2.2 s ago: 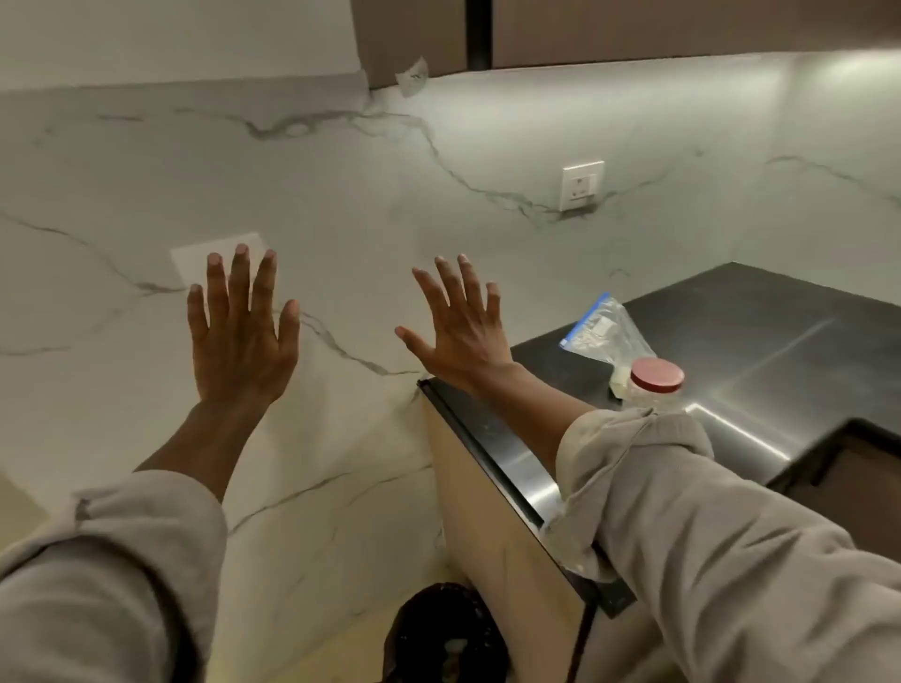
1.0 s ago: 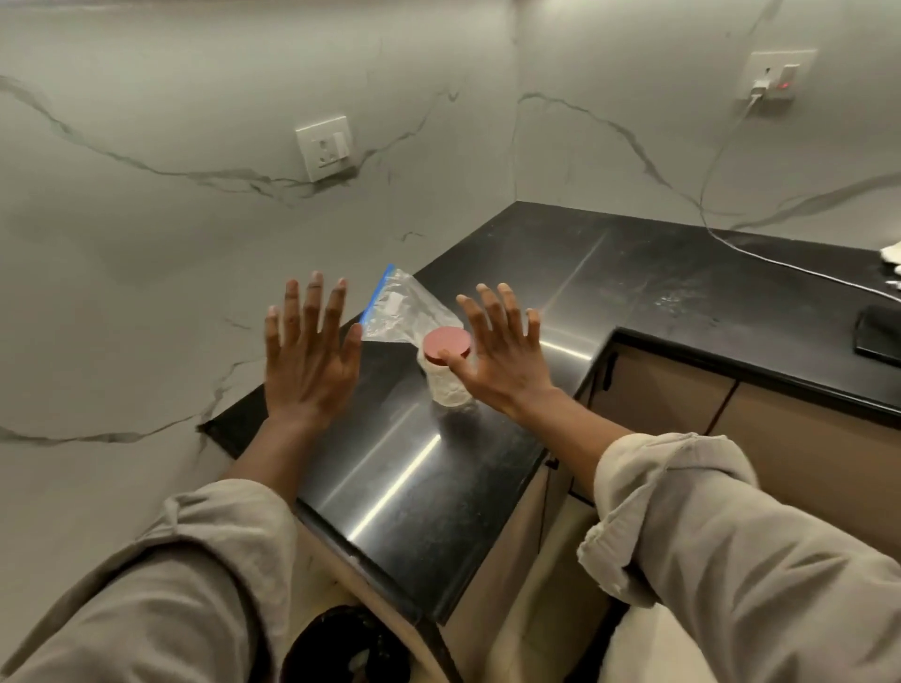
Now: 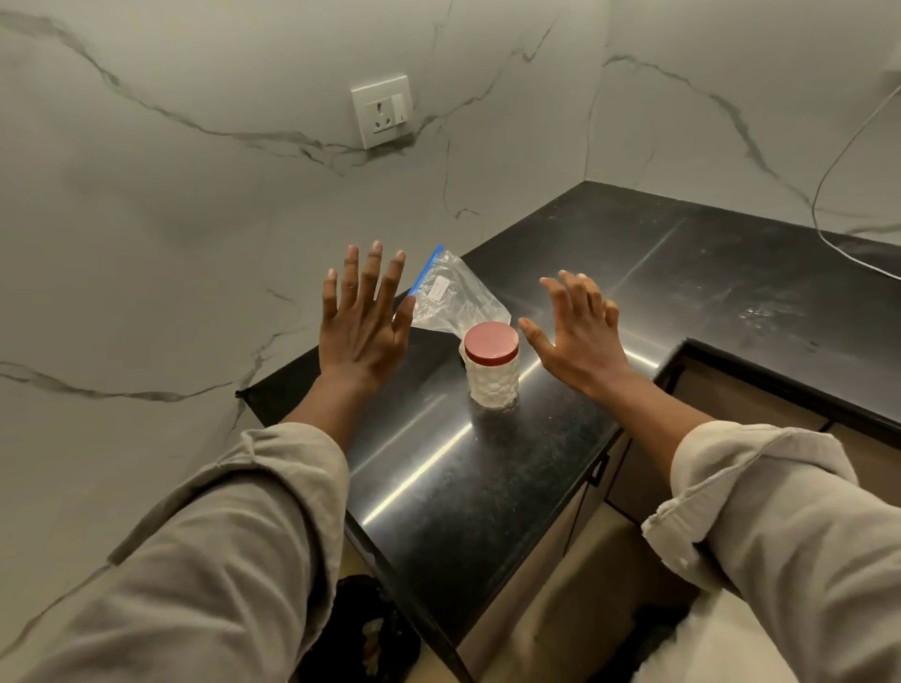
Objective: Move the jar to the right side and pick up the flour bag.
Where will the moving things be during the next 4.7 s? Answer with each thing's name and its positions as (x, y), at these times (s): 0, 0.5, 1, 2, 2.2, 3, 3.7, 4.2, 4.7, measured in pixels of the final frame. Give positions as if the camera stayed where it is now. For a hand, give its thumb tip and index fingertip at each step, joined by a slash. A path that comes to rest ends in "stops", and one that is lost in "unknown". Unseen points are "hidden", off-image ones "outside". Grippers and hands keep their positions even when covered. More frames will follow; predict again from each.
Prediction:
clear textured plastic jar: (493, 379) (493, 379) (493, 379) (493, 379) (493, 379) (493, 379) (502, 390) (553, 375) (586, 317)
red jar lid: (491, 342) (491, 342) (491, 342) (491, 342) (491, 342) (491, 342) (466, 356) (506, 333) (545, 272)
left hand: (410, 301)/(393, 255) (413, 324)/(393, 291) (421, 318)/(393, 293) (451, 400)/(417, 383) (457, 397)/(427, 378) (518, 397)/(454, 380) (503, 385)/(460, 379) (505, 367)/(491, 348) (457, 371)/(440, 364)
right hand: (523, 326)/(547, 285) (506, 296)/(508, 272) (520, 311)/(508, 293) (521, 354)/(509, 322) (518, 356)/(505, 327) (534, 369)/(505, 340) (528, 388)/(513, 352) (524, 387)/(511, 326) (536, 316)/(559, 270)

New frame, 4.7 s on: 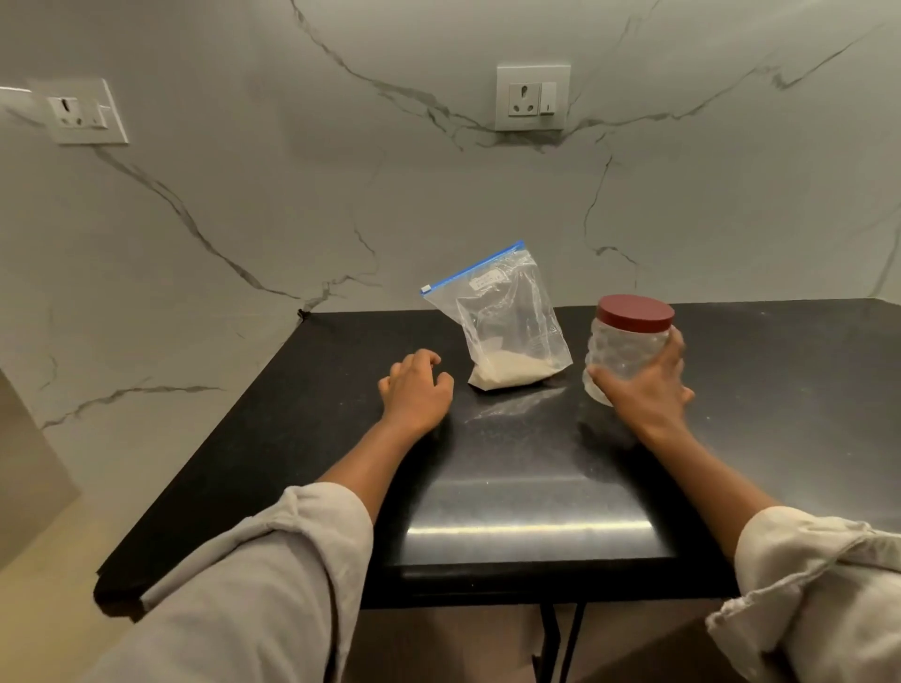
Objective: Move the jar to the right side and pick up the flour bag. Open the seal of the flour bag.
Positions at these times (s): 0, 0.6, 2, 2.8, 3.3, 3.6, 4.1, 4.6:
clear flour bag with blue zip seal: (503, 318) (503, 318) (470, 337) (468, 345) (457, 338) (466, 338) (432, 329) (377, 333)
left hand: (444, 371)/(437, 358) (465, 294)/(463, 305) (389, 256)/(395, 260) (407, 248)/(407, 258) (371, 265)/(375, 269) (381, 259)/(385, 263) (366, 285)/(365, 295) (326, 285)/(300, 281)
right hand: (590, 365)/(665, 322) (521, 338)/(534, 299) (540, 289)/(523, 298) (418, 237)/(410, 244) (528, 240)/(526, 252) (540, 242)/(537, 251) (581, 236)/(592, 237) (533, 308)/(531, 309)

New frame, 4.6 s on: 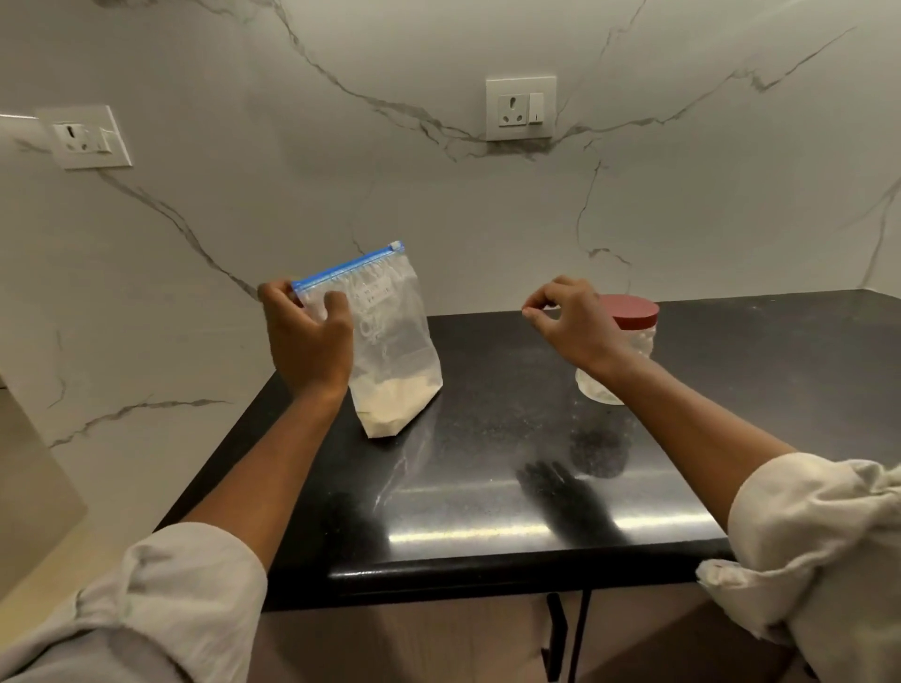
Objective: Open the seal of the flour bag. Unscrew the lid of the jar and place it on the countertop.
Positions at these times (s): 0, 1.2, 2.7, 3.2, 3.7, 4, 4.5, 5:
clear textured plastic jar: (619, 360) (490, 392) (487, 390) (488, 391) (486, 387) (484, 389) (459, 345) (465, 360)
red jar lid: (626, 310) (479, 331) (488, 344) (487, 339) (488, 341) (487, 339) (488, 294) (507, 329)
left hand: (331, 295)/(306, 292) (518, 401)/(479, 338) (515, 406)/(479, 337) (516, 404)/(480, 338) (516, 399)/(478, 332) (516, 398)/(479, 336) (416, 323)/(463, 336) (427, 331)/(464, 348)
right hand: (530, 310)/(528, 311) (445, 339)/(497, 323) (452, 352)/(467, 327) (456, 359)/(445, 336) (449, 352)/(468, 326) (456, 359)/(450, 329) (454, 291)/(478, 287) (470, 335)/(478, 301)

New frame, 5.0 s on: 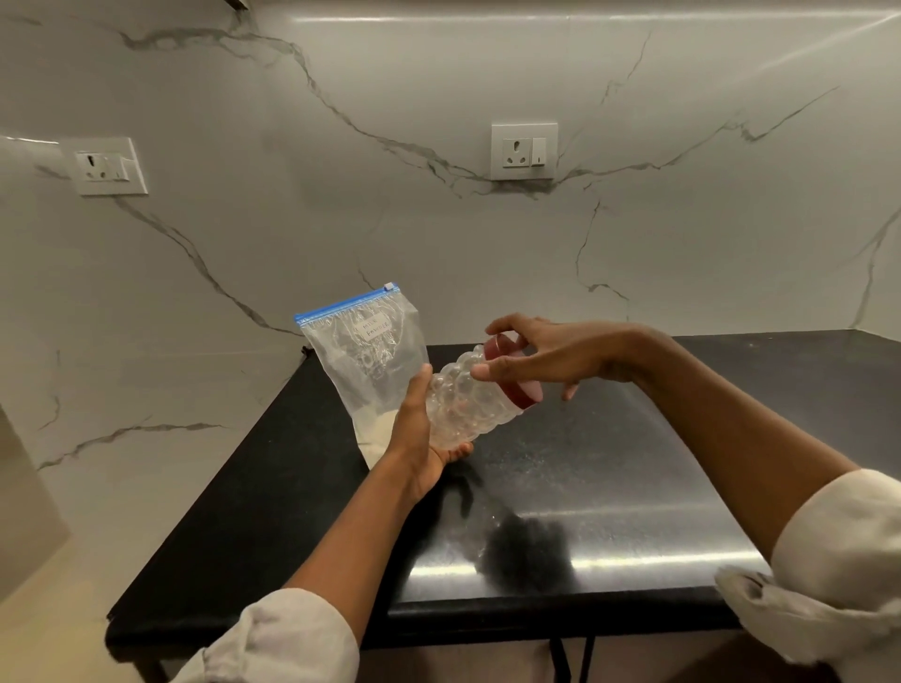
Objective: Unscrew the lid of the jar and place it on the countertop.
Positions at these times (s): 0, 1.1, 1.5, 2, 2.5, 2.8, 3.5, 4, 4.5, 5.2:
clear textured plastic jar: (472, 397) (464, 401) (462, 400) (466, 394) (501, 398) (501, 401) (510, 413) (492, 400) (480, 403) (484, 430)
red jar lid: (514, 369) (499, 364) (498, 365) (504, 357) (512, 335) (498, 339) (512, 359) (548, 312) (607, 433) (603, 440)
left hand: (431, 364)/(466, 380) (426, 373)/(467, 389) (424, 373)/(464, 389) (424, 371)/(466, 385) (454, 377)/(484, 392) (540, 426)/(481, 361) (548, 438)/(491, 371) (529, 427)/(470, 381) (519, 434)/(457, 386) (518, 473)/(460, 406)
right hand: (476, 371)/(482, 335) (475, 375)/(478, 328) (477, 379)/(475, 328) (479, 361)/(480, 327) (481, 345)/(485, 316) (473, 360)/(466, 320) (474, 374)/(483, 343) (515, 321)/(538, 268) (587, 453)/(628, 444) (477, 445)/(498, 374)

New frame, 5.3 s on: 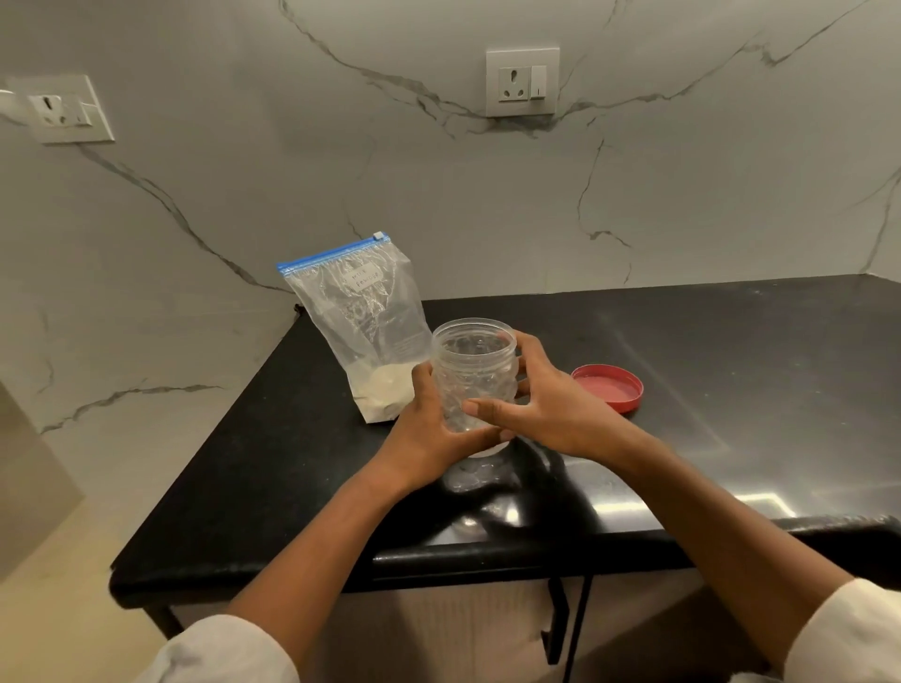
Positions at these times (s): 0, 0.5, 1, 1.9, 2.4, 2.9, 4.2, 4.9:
clear flour bag with blue zip seal: (362, 325) (362, 325) (362, 325) (440, 258) (469, 299) (479, 297) (502, 318) (499, 311)
left hand: (511, 430)/(452, 364) (496, 447)/(445, 345) (405, 223)/(369, 187) (438, 186)/(435, 184) (429, 259)/(428, 251) (438, 252)/(437, 237) (491, 254)/(489, 252) (469, 233)/(480, 226)
right hand: (467, 406)/(489, 328) (460, 411)/(485, 327) (501, 290)/(502, 287) (475, 327)/(471, 318) (559, 321)/(552, 321) (565, 324)/(563, 333) (503, 253)/(493, 264) (521, 277)/(513, 284)

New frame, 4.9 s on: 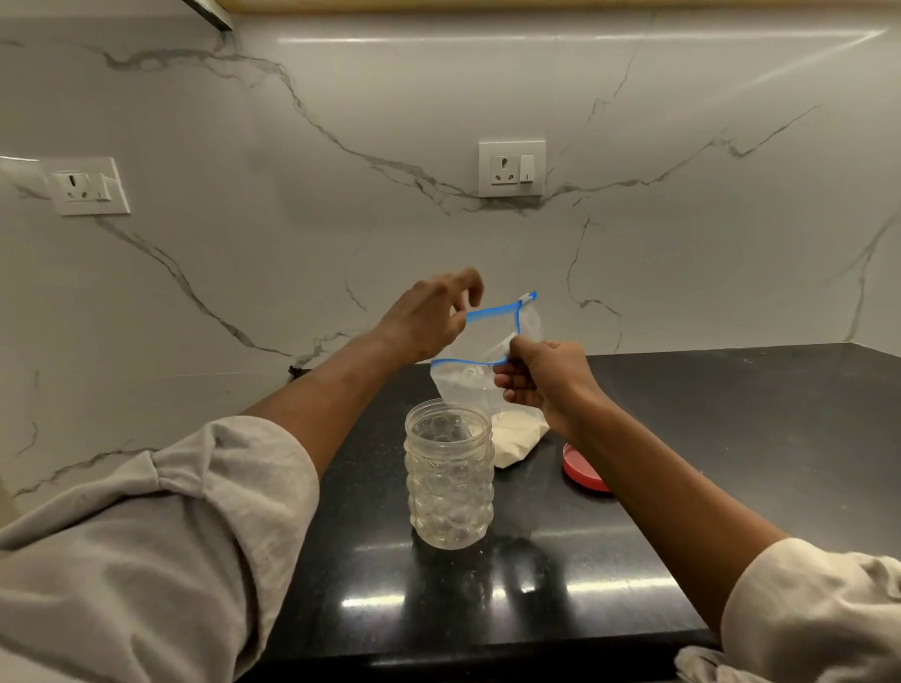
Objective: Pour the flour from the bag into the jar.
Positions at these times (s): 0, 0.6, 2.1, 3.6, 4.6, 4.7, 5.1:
clear flour bag with blue zip seal: (489, 384) (496, 367) (503, 374) (524, 317) (528, 307) (525, 314) (516, 305)
left hand: (459, 309)/(470, 302) (498, 308)/(494, 313) (443, 355)/(439, 351) (458, 306)/(452, 303) (430, 308)/(435, 315) (427, 319)/(429, 328) (416, 314)/(415, 322)
right hand: (510, 353)/(502, 359) (589, 397)/(581, 365) (587, 348)/(582, 351) (615, 307)/(601, 309) (624, 237)/(606, 242) (617, 246)/(599, 251) (618, 223)/(600, 235)

